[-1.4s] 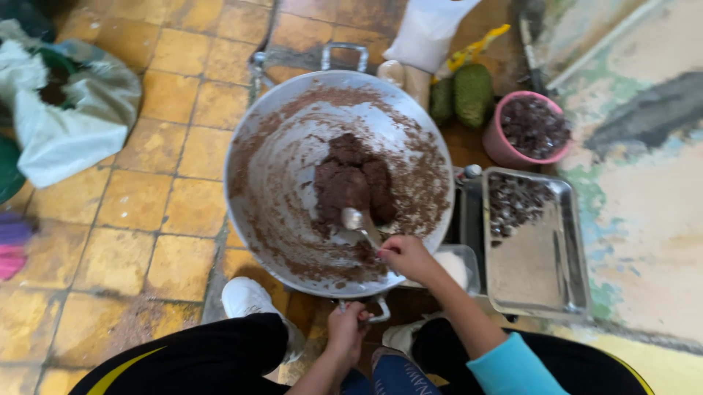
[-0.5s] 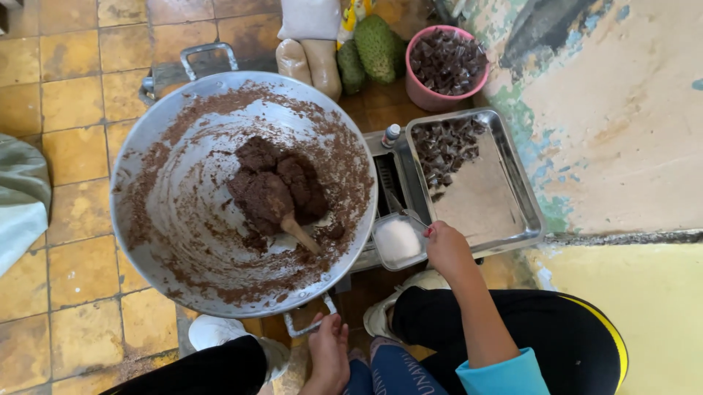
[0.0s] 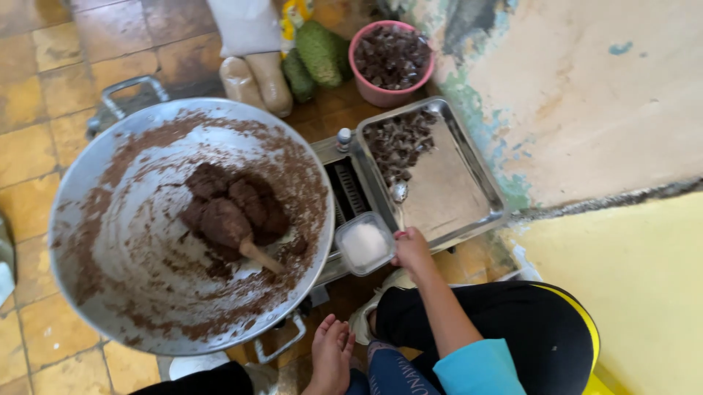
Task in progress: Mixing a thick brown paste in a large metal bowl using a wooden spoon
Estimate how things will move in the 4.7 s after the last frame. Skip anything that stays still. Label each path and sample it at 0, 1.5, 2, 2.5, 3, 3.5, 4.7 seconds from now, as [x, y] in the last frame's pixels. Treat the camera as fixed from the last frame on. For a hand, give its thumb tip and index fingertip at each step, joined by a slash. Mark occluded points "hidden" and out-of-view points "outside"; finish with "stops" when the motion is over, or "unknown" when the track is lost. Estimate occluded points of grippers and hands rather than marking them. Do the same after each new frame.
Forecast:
wooden spoon: [238, 237] [238, 237] [244, 240] [307, 242] [202, 286] [217, 236] [287, 246]
small metal spoon: [400, 204] [405, 232] stops
thick brown paste: [234, 208] [234, 208] [242, 214] [231, 221] [224, 226] [213, 226] [232, 225]
left hand: [337, 323]/[334, 316] [338, 339]/[338, 331] [301, 335]/[312, 332] [304, 329]/[305, 339] [307, 335]/[308, 340] [309, 333]/[307, 347] [302, 336]/[301, 347]
right hand: [397, 242]/[395, 239] [326, 271]/[318, 262] [277, 259]/[268, 254] [338, 239]/[353, 230] [238, 289]/[245, 297] [249, 236]/[249, 239] [310, 248]/[332, 251]

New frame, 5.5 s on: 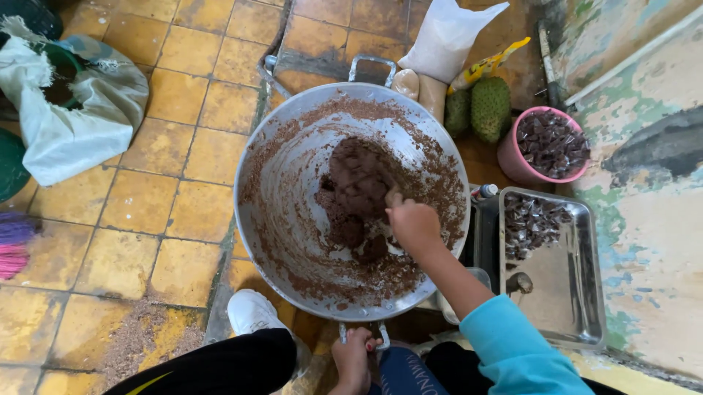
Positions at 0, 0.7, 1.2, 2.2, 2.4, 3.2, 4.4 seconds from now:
wooden spoon: [383, 187] [391, 214] [355, 222] [398, 203] [372, 173] [393, 241] [395, 229]
thick brown paste: [357, 195] [339, 210] [340, 206] [347, 206] [349, 205] [341, 217] [345, 217]
right hand: [391, 206]/[403, 196] [412, 232]/[409, 252] [367, 237]/[375, 254] [403, 218]/[410, 233] [377, 197]/[396, 207] [411, 259]/[412, 260] [397, 254]/[407, 279]

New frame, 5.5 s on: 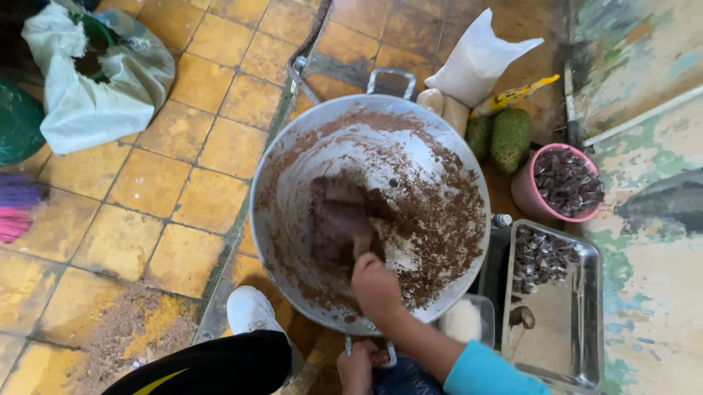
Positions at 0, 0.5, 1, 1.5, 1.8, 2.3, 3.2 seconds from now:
wooden spoon: [358, 228] [373, 223] [388, 245] [421, 270] [378, 282] [335, 250] [392, 205]
thick brown paste: [344, 219] [343, 223] [349, 223] [350, 226] [347, 224] [341, 204] [362, 201]
left hand: [366, 345]/[373, 352] [367, 345]/[369, 353] [371, 348]/[367, 359] [369, 350]/[368, 359] [370, 349]/[354, 364] [364, 346]/[354, 357] [367, 350]/[359, 364]
right hand: [373, 264]/[381, 255] [391, 251]/[385, 265] [398, 270]/[407, 287] [434, 277]/[446, 301] [388, 285]/[392, 308] [352, 247]/[346, 266] [406, 227]/[395, 246]

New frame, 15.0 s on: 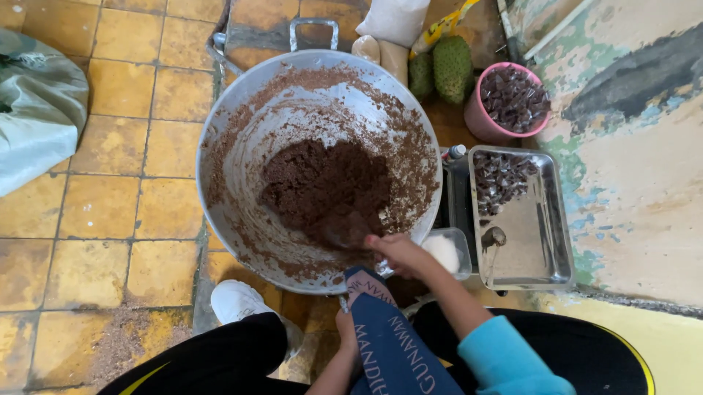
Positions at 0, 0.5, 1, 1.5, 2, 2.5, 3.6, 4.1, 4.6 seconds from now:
wooden spoon: [351, 233] [377, 211] [370, 192] [376, 164] [393, 198] [312, 212] [339, 157] [338, 185] [401, 184]
thick brown paste: [326, 190] [335, 193] [336, 198] [333, 194] [333, 195] [341, 191] [332, 201] [326, 197] [332, 199]
right hand: [372, 239]/[381, 258] [401, 219]/[411, 237] [391, 215]/[403, 221] [387, 183]/[408, 200] [404, 222]/[417, 243] [336, 219]/[342, 248] [358, 168]/[379, 170] [362, 198]/[379, 208] [411, 203]/[434, 224]

